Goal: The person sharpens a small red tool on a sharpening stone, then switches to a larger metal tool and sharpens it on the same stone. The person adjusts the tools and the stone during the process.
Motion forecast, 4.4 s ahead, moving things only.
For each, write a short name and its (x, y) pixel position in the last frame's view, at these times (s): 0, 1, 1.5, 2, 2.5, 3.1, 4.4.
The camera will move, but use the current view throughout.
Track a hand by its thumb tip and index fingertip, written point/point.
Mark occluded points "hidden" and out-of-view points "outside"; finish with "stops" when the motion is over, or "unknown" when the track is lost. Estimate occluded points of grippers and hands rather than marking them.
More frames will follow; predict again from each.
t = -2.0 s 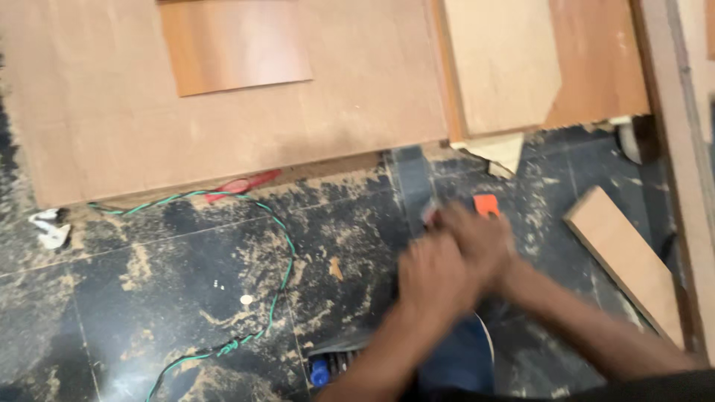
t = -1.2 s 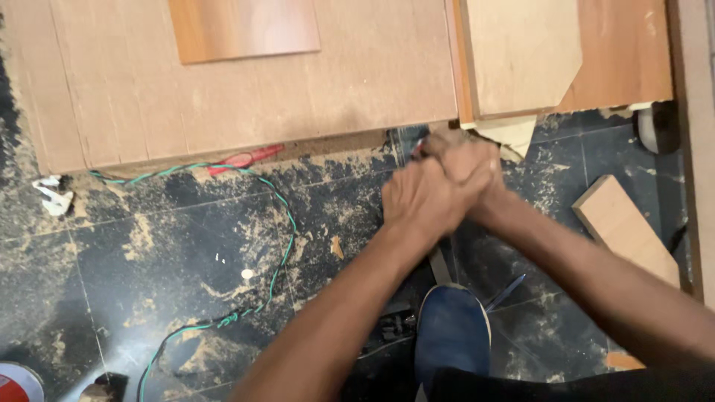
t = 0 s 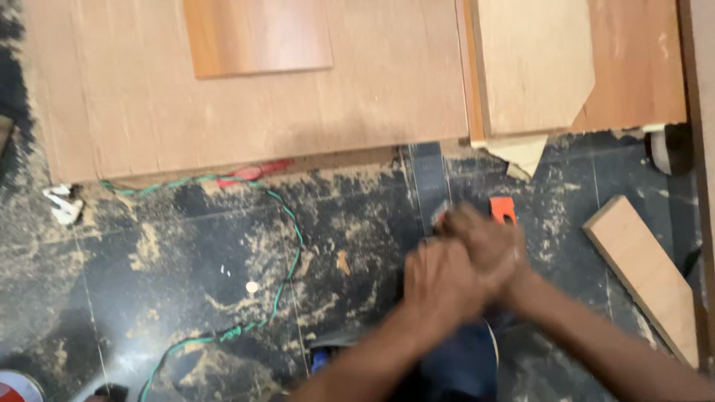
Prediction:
red plane blade: (440, 218) (422, 180) hidden hidden hidden (428, 249) hidden
left hand: (517, 261)/(463, 267) (493, 208)/(440, 226) (487, 187)/(438, 199) (492, 183)/(441, 205) (493, 184)/(438, 210) (505, 277)/(445, 284) (542, 212)/(471, 222)
right hand: (441, 240)/(447, 224) (420, 210)/(421, 184) (426, 189)/(432, 168) (432, 184)/(435, 158) (426, 183)/(432, 162) (427, 262)/(425, 240) (462, 236)/(456, 202)

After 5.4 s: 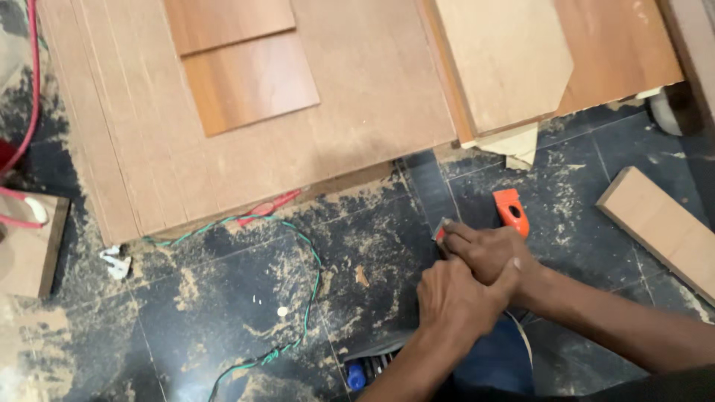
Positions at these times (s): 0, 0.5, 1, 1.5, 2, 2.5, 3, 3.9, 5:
red plane blade: (442, 233) (448, 238) (445, 229) hidden hidden hidden hidden (338, 319) (256, 234)
left hand: (515, 255)/(459, 263) (524, 260)/(471, 255) (514, 252)/(460, 264) (496, 238)/(449, 243) (489, 194)/(449, 203) (486, 196)/(445, 203) (480, 183)/(435, 195) (339, 360)/(328, 297) (257, 243)/(278, 226)
right hand: (451, 253)/(444, 234) (447, 249)/(441, 224) (453, 245)/(450, 222) (443, 238)/(436, 206) (436, 209)/(434, 180) (440, 202)/(445, 174) (428, 191)/(432, 172) (346, 288)/(336, 286) (275, 229)/(240, 205)

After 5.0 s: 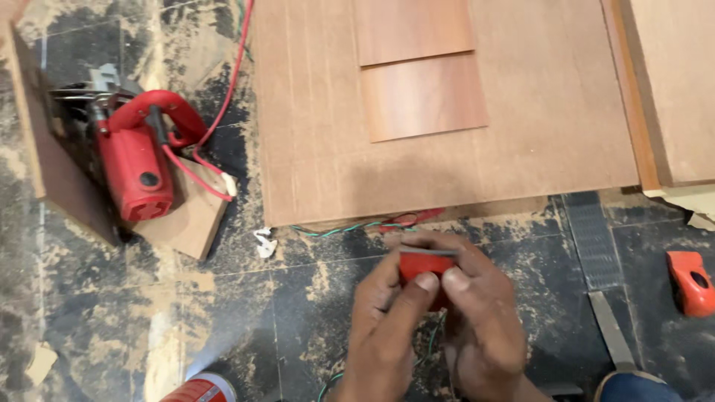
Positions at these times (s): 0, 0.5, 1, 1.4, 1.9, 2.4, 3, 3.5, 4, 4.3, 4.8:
red plane blade: (426, 268) (394, 338) (396, 380) outside outside outside outside outside outside outside outside
left hand: (424, 278)/(443, 261) (412, 347)/(426, 327) (402, 394)/(422, 366) outside/(415, 394) outside outside outside outside/(359, 399) outside/(363, 401) outside outside/(350, 399)
right hand: (462, 272)/(411, 234) (411, 325)/(384, 305) (477, 350)/(360, 339) outside/(352, 370) outside/(386, 385) outside/(427, 401) (491, 374)/(407, 350) (445, 377)/(405, 344) (441, 379)/(406, 359) outside outside

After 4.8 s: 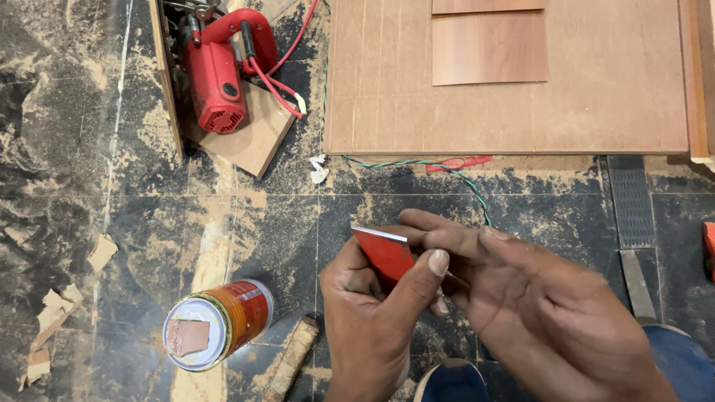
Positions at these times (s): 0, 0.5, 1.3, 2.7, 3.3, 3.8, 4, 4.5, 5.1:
red plane blade: (385, 254) (378, 253) (419, 306) (445, 285) (434, 277) (433, 276) (431, 274) (433, 263) (441, 272)
left hand: (434, 259)/(423, 240) (423, 254)/(412, 237) (429, 283)/(479, 296) (448, 270)/(437, 236) (422, 263)/(410, 235) (433, 251)/(417, 235) (435, 251)/(417, 230) (435, 258)/(414, 237) (438, 268)/(422, 253)
right hand: (503, 225)/(437, 246) (489, 225)/(421, 234) (492, 244)/(446, 237) (521, 214)/(434, 230) (501, 258)/(436, 258) (503, 268)/(429, 256) (503, 266)/(434, 249) (502, 259)/(427, 227) (453, 238)/(428, 232)

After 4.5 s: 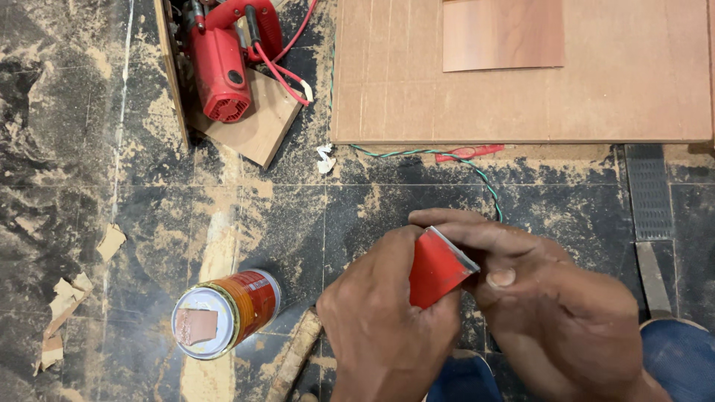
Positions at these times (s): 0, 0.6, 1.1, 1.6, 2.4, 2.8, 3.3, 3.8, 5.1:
red plane blade: (438, 268) (447, 277) (433, 270) (429, 262) (432, 273) (465, 280) (489, 279) (579, 277) (639, 264)
black hand plane body with blue knob: (500, 348) (500, 348) (500, 348) (500, 348) (500, 348) (616, 342) (629, 249) (622, 250) (572, 257)
left hand: (441, 262)/(418, 240) (443, 272)/(427, 257) (435, 262)/(414, 253) (443, 267)/(416, 223) (431, 229)/(443, 257) (483, 274)/(483, 262) (531, 287)/(503, 274) (594, 291)/(570, 244) (562, 281)/(533, 246)
right hand: (515, 269)/(433, 230) (460, 241)/(432, 233) (466, 247)/(444, 248) (517, 212)/(476, 217) outside (617, 390)/(587, 336) (660, 267)/(645, 223) outside (687, 280)/outside

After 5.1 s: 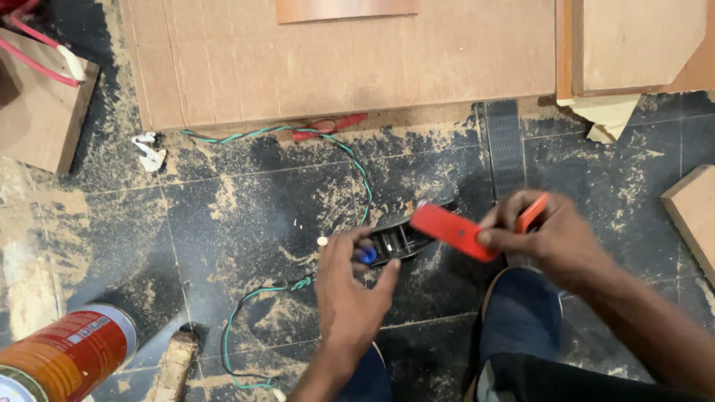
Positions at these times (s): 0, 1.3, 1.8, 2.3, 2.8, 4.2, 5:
red plane blade: (455, 232) (447, 249) (441, 292) (428, 288) (428, 292) (415, 293) (409, 287)
black hand plane body with blue knob: (400, 238) (419, 251) (415, 276) (396, 263) (394, 266) (391, 259) (379, 257)
orange lever cap: (532, 213) (470, 208) (466, 260) (462, 265) (464, 271) (458, 270) (457, 247)
left hand: (391, 266)/(366, 230) (409, 281)/(404, 227) (399, 300)/(398, 236) (384, 289)/(382, 262) (381, 284)/(370, 258) (391, 287)/(396, 239) (399, 292)/(389, 233)
right hand: (488, 242)/(512, 236) (457, 250)/(433, 219) (449, 304)/(427, 278) (434, 299)/(421, 263) (433, 303)/(421, 267) (426, 301)/(413, 273) (444, 271)/(435, 240)

